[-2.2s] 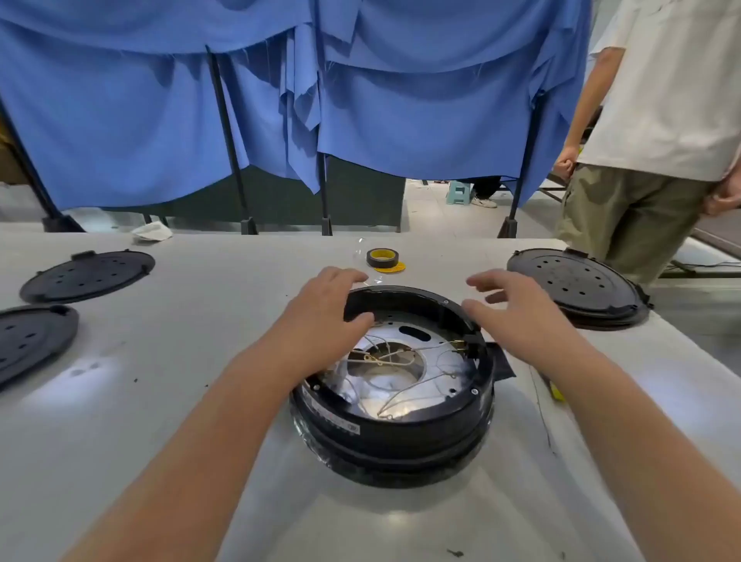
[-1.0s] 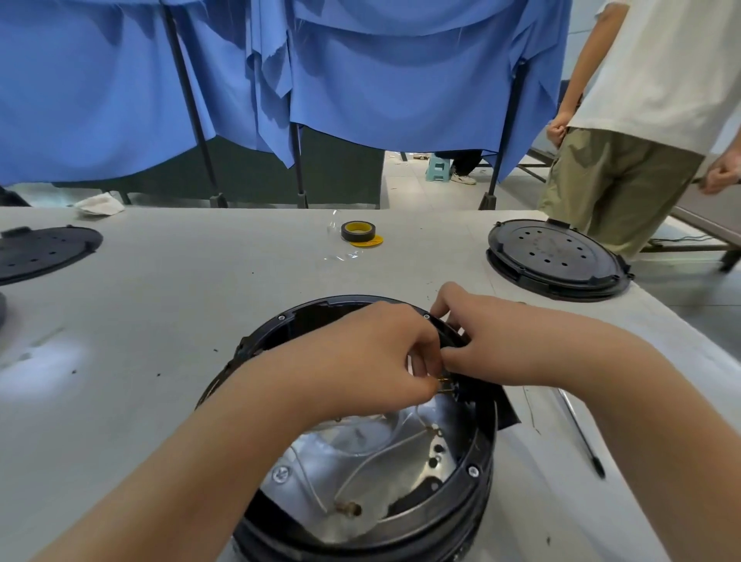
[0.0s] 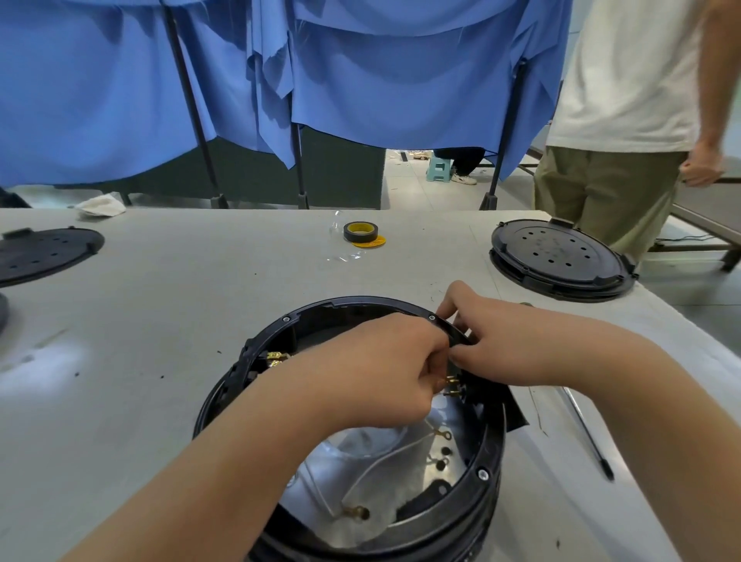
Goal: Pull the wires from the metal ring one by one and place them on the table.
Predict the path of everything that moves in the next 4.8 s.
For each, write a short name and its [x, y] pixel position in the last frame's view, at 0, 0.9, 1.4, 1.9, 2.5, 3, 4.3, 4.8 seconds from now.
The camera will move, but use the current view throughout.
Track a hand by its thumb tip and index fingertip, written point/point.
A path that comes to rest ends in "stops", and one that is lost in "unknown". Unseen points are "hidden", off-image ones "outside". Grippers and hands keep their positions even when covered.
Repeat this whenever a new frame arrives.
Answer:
thin white wire with ring terminal: hidden hidden hidden [434, 345] [415, 323] [473, 306] hidden hidden
thin white wire with brass terminal: hidden hidden hidden [431, 380] [431, 380] [431, 380] [450, 379] [453, 378]
left hand: [441, 374]/[436, 380] [424, 376]/[432, 381] [421, 382]/[429, 382] [425, 341]/[433, 353] [441, 321]/[440, 284] [438, 355]/[443, 328] [442, 368]/[459, 373] [429, 376]/[442, 371]
right hand: [444, 349]/[437, 320] [440, 352]/[437, 321] [444, 350]/[438, 320] [435, 351]/[433, 319] [435, 308]/[440, 315] [500, 304]/[494, 310] [432, 332]/[426, 321] [434, 331]/[426, 317]

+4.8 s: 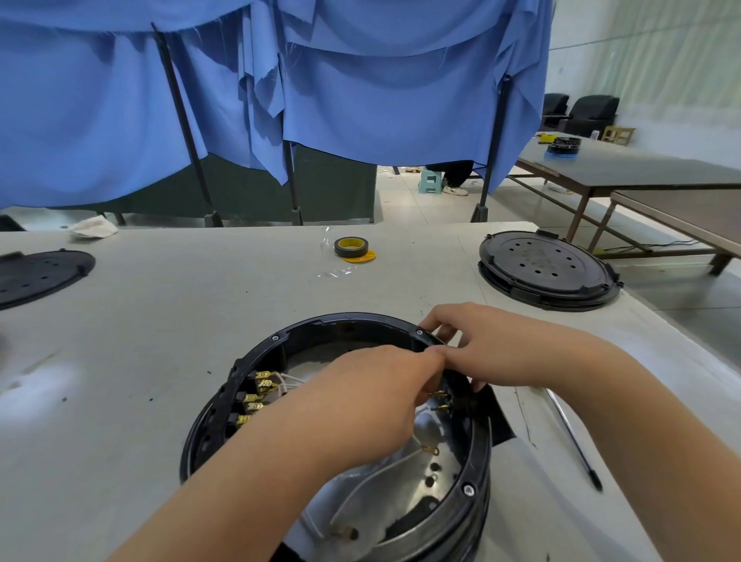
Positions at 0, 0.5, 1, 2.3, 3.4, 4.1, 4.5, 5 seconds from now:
round black housing with metal ring: [339, 445] [338, 444] [341, 444] [341, 444] [339, 443] [342, 445] [342, 446] [374, 438]
thin white wire with brass terminal: [437, 394] [436, 395] [406, 387] [454, 295] hidden hidden hidden hidden
thin white wire with brass terminal: [413, 425] [413, 425] [413, 425] [413, 425] [421, 417] [394, 439] [415, 432] [440, 423]
left hand: [417, 391]/[429, 386] [419, 390]/[429, 381] [388, 384]/[398, 383] [423, 324]/[425, 312] [446, 408]/[442, 408] [413, 395]/[410, 406] [458, 397]/[457, 397] [340, 308]/[350, 297]
right hand: [421, 346]/[413, 332] [422, 347]/[415, 336] [420, 345]/[417, 337] [489, 287]/[493, 291] [417, 360]/[401, 319] [420, 365]/[403, 325] [421, 364]/[403, 323] [439, 346]/[415, 313]

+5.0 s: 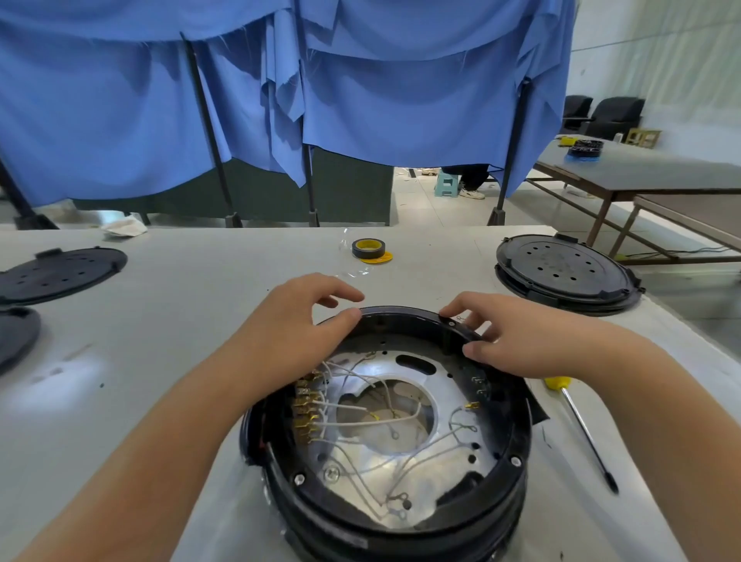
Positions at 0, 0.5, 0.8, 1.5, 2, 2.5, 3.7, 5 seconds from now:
round black housing with metal ring: [391, 431] [404, 434] [404, 436] [405, 440] [404, 438] [405, 440] [404, 440] [410, 433]
short white wire: [353, 373] [353, 373] [353, 373] hidden hidden [331, 367] [346, 365] [432, 266]
left hand: [360, 306]/[370, 295] [298, 344]/[319, 316] [291, 353]/[316, 319] [298, 351]/[324, 318] [299, 352]/[325, 319] [298, 353]/[323, 319] [299, 352]/[325, 319] [307, 352]/[325, 321]
right hand: [455, 345]/[432, 313] [462, 345]/[440, 311] [421, 324]/[406, 299] [311, 367]/[311, 363] [316, 367]/[320, 369] [316, 365]/[322, 368] [338, 359]/[340, 364] [406, 270]/[398, 269]

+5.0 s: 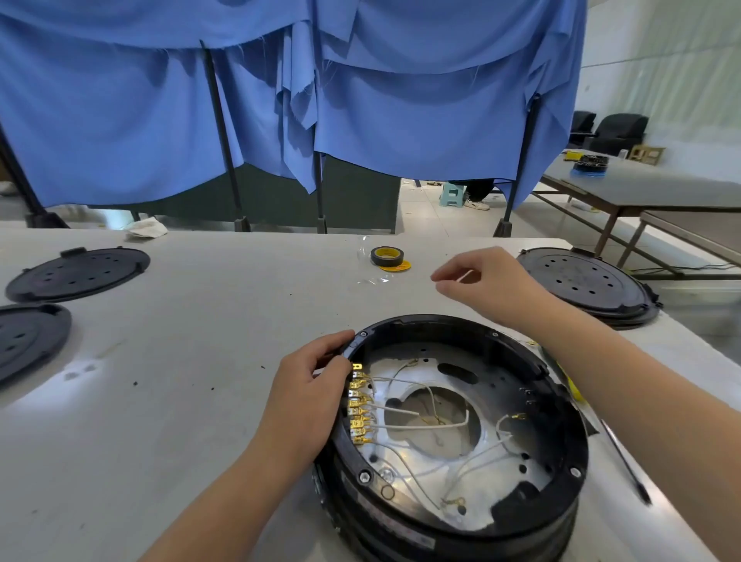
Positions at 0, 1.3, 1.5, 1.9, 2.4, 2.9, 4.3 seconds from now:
short white wire: [403, 381] [393, 369] [393, 369] [407, 366] [459, 298] hidden hidden
short white wire: [394, 409] [394, 409] [394, 409] [394, 409] [394, 409] [394, 409] [383, 395]
right hand: [437, 279]/[428, 278] [349, 387]/[352, 391] [347, 387]/[356, 391] [360, 379]/[367, 386] [407, 303]/[409, 307] [487, 346]/[484, 351] [347, 382]/[341, 388]

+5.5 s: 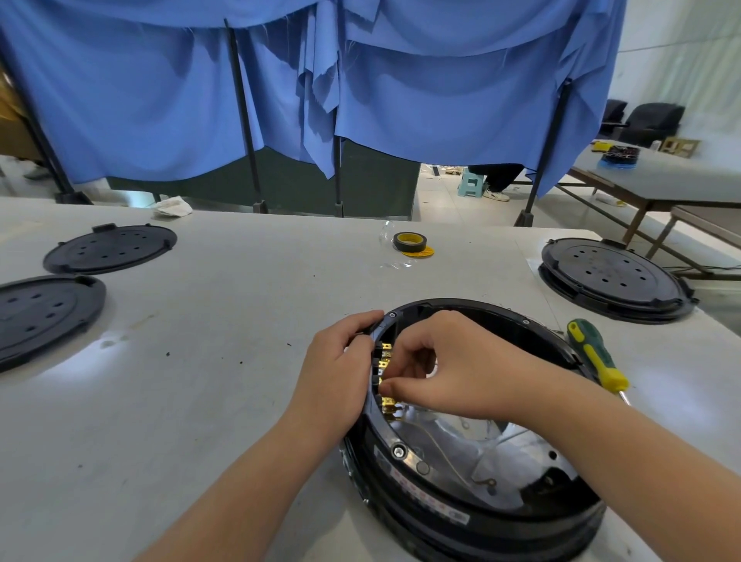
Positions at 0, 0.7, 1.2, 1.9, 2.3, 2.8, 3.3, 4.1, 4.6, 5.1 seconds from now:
short white wire: [431, 369] [427, 331] hidden hidden hidden hidden hidden hidden hidden hidden
bent thick white wire: [452, 407] [452, 407] [452, 407] [452, 407] [427, 374] hidden hidden hidden hidden hidden
right hand: [382, 385]/[387, 392] [412, 326]/[415, 327] [481, 295]/[481, 298] [410, 309]/[403, 314] [370, 383]/[380, 389] [379, 409]/[384, 404] [377, 408]/[390, 412] [381, 406]/[393, 408] [382, 405]/[396, 410] [390, 404]/[402, 407]

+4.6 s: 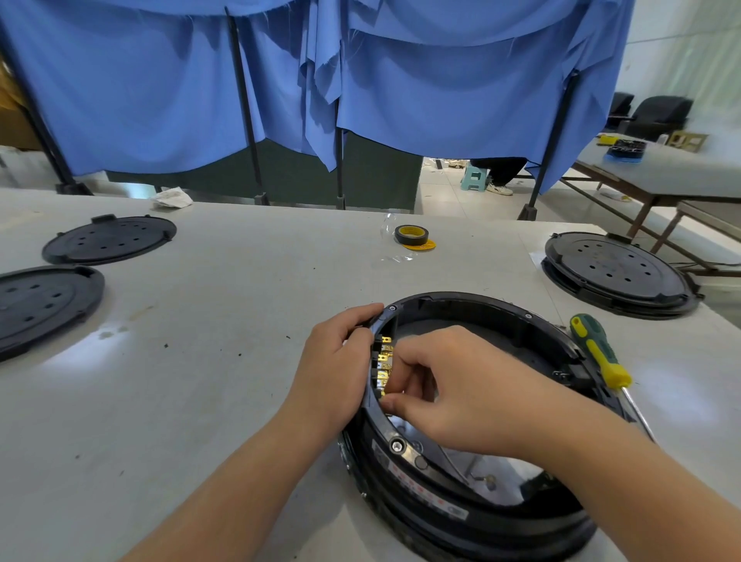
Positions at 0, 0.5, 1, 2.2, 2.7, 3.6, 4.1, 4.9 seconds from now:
thin white wire with brass terminal: [437, 359] [437, 359] [437, 359] [437, 359] [447, 369] [456, 379] [451, 377] [459, 393]
right hand: [380, 399]/[395, 404] [389, 398]/[401, 401] [411, 355]/[416, 358] [438, 255]/[431, 253] [391, 343]/[378, 347] [381, 349]/[386, 352] [388, 347]/[390, 351] [386, 369]/[380, 370]

